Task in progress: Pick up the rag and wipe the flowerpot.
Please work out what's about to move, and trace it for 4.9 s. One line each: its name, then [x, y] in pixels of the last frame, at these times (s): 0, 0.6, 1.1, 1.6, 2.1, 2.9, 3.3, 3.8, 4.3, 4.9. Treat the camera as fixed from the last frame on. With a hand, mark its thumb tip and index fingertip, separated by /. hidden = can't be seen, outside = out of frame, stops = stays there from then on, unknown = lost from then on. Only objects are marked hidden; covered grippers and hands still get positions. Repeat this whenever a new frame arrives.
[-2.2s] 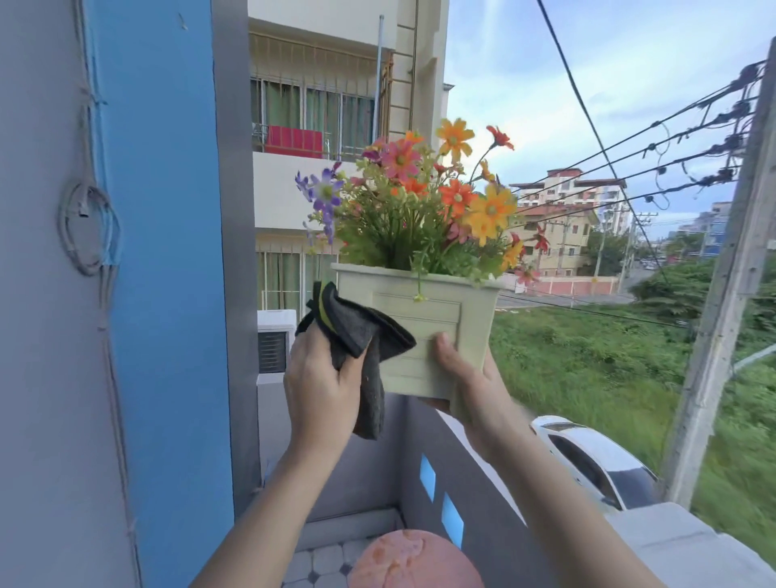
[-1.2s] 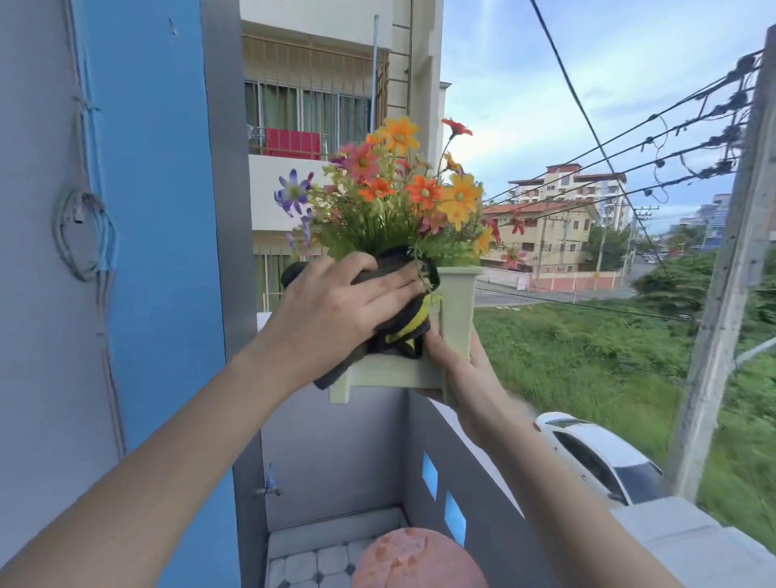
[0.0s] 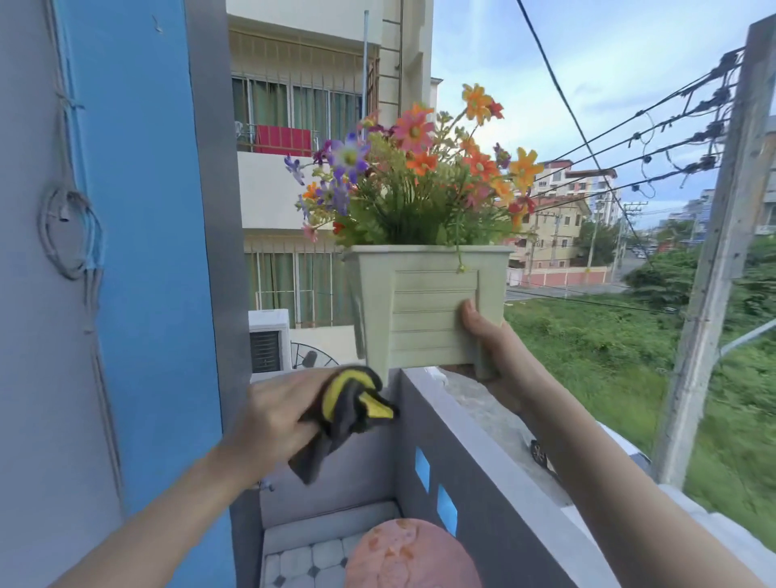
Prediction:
pale green flowerpot with colorful flowers: [427, 262] [419, 286] [438, 276] [432, 273] [425, 279] [376, 254] [388, 272] [419, 267] [420, 272] [426, 264]
dark gray and yellow rag: [343, 412] [359, 314] [365, 299] [366, 285] [352, 291] [292, 339] [307, 317] [355, 362] [358, 350] [337, 314]
left hand: [322, 376]/[347, 358] [358, 319]/[372, 311] [356, 306]/[351, 291] [354, 293]/[353, 265] [335, 293]/[341, 278] [334, 313]/[304, 318] [349, 310]/[319, 318] [353, 368]/[358, 335] [348, 361]/[354, 325] [335, 306]/[359, 330]
right hand: [457, 302]/[437, 299] [458, 329]/[428, 330] [474, 325]/[438, 330] [464, 321]/[429, 328] [474, 337]/[432, 331] [444, 343]/[434, 319] [415, 325]/[411, 300] [435, 310]/[440, 296] [445, 319]/[439, 298] [466, 333]/[427, 324]

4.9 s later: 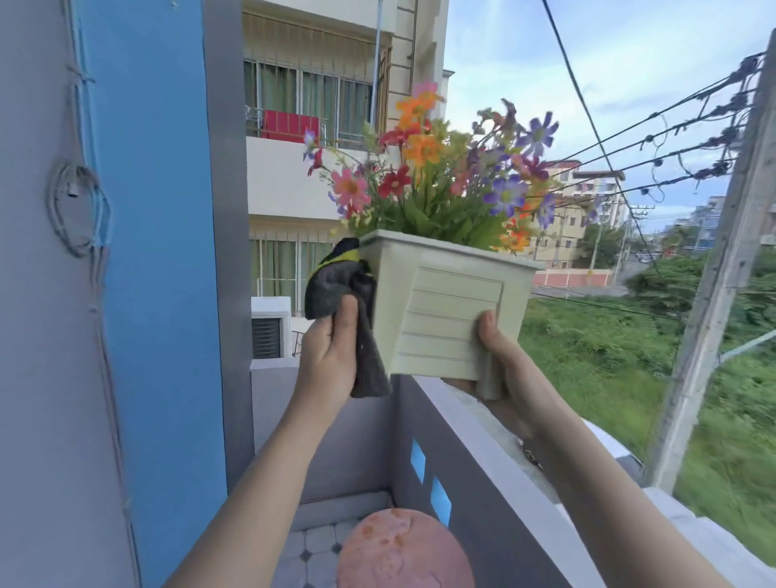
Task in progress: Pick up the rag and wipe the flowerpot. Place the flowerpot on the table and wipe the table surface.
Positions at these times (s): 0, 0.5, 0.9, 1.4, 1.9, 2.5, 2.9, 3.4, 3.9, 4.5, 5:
pale green flowerpot with colorful flowers: [441, 257] [497, 281] [526, 328] [524, 420] [530, 454] [535, 461] stops
dark gray and yellow rag: [349, 303] [413, 415] [450, 482] [426, 517] [426, 545] [397, 524] [409, 581] outside [448, 556] [396, 523] [358, 552]
left hand: [347, 296]/[370, 321] [403, 364]/[422, 393] [444, 425]/[456, 454] [439, 509]/[425, 492] [424, 532]/[419, 533] [401, 521]/[394, 520] outside outside [469, 561]/[468, 543] [416, 517]/[403, 506] [380, 543]/[358, 534]
right hand: [481, 329]/[438, 318] [523, 337]/[499, 321] [542, 377]/[528, 361] [525, 466]/[535, 455] [535, 495]/[543, 489] stops

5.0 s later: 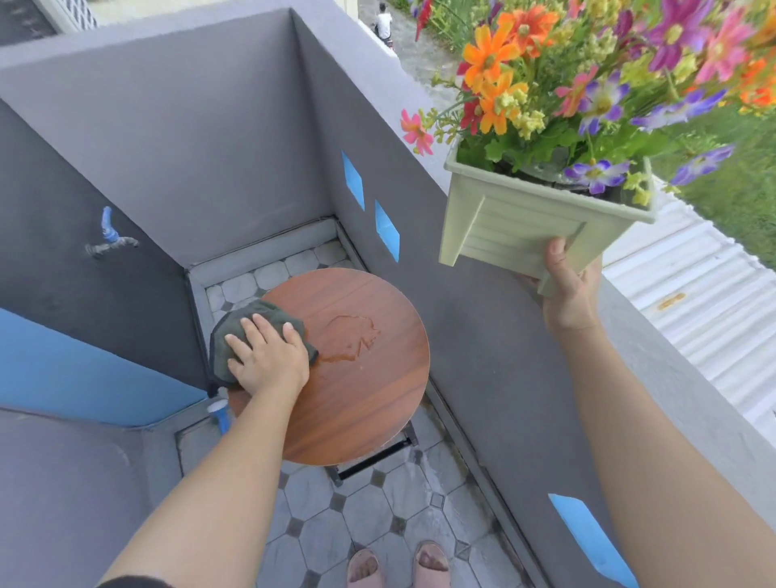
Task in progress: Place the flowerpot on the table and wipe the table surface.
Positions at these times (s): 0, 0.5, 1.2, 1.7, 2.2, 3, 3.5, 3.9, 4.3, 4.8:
dark gray and yellow rag: [257, 342] [268, 353] [364, 430] [390, 387] [372, 404] [400, 359] [302, 322] [282, 397] [359, 387] [270, 400]
left hand: [287, 326]/[254, 318] [287, 348]/[273, 319] [350, 470]/[369, 411] [374, 365]/[357, 339] [385, 416]/[393, 382] [430, 359]/[431, 330] [301, 309]/[291, 286] [299, 388]/[285, 359] [395, 351]/[392, 320] [261, 389]/[260, 362]

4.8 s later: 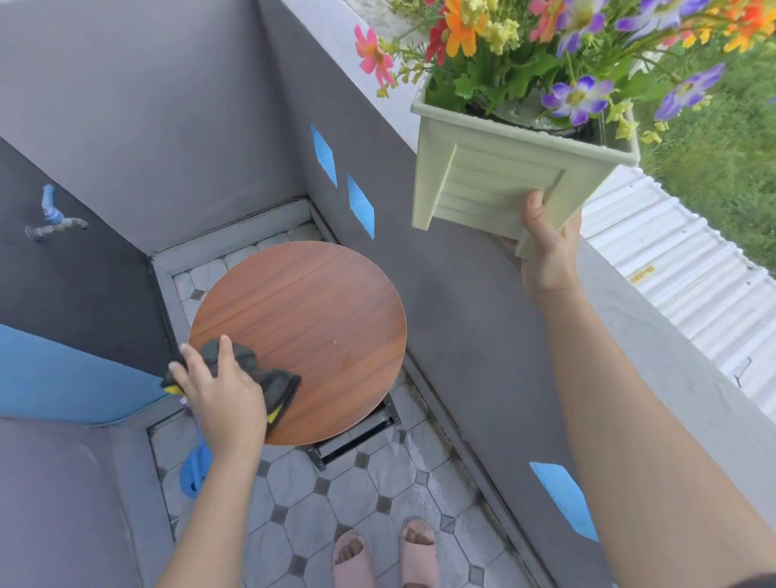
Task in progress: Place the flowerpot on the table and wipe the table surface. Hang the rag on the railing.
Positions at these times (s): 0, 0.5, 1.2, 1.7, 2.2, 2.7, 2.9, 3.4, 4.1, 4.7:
pale green flowerpot with colorful flowers: [529, 114] [529, 112] [528, 119] [532, 117] [530, 124] [539, 115] [508, 112] [313, 208] [290, 275] [283, 300]
dark gray and yellow rag: [240, 383] [305, 393] [247, 392] [344, 391] [368, 361] [294, 269] [224, 299] [193, 384] [202, 392] [201, 400]
left hand: [229, 372]/[227, 344] [358, 364]/[364, 324] [240, 367]/[223, 348] [342, 365]/[342, 333] [395, 332]/[398, 304] [280, 245]/[271, 224] [200, 275]/[187, 258] [175, 354]/[177, 358] [196, 356]/[196, 355] [184, 366]/[200, 371]
right hand: [518, 185]/[532, 174] [526, 192]/[540, 175] [528, 186]/[550, 174] [529, 181]/[548, 174] [543, 181]/[542, 176] [550, 178]/[546, 169] [516, 174]/[519, 166] [338, 283]/[358, 247] [323, 333]/[336, 307] [319, 361]/[332, 342]

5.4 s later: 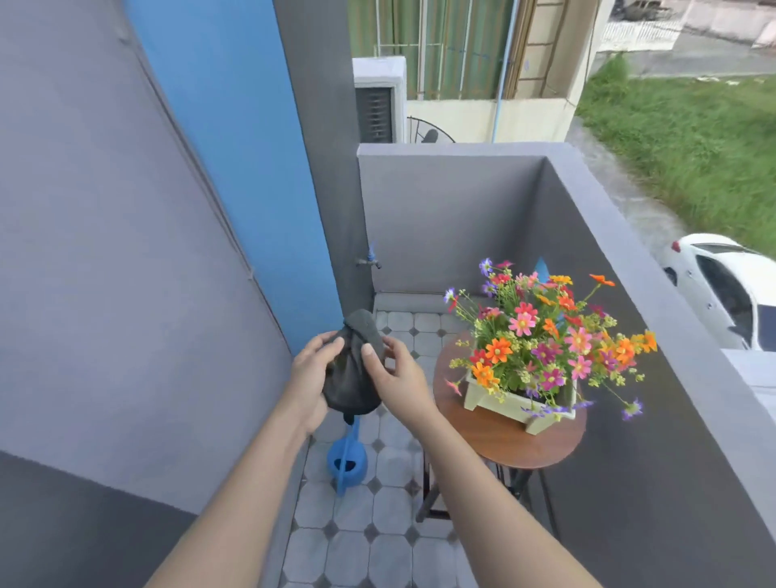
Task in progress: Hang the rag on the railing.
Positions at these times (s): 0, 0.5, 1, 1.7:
dark gray and yellow rag: [353, 369] [545, 209] outside outside
left hand: [343, 341]/[350, 338] [494, 181]/[495, 151] outside outside
right hand: [361, 348]/[371, 337] [651, 148]/[617, 169] outside outside

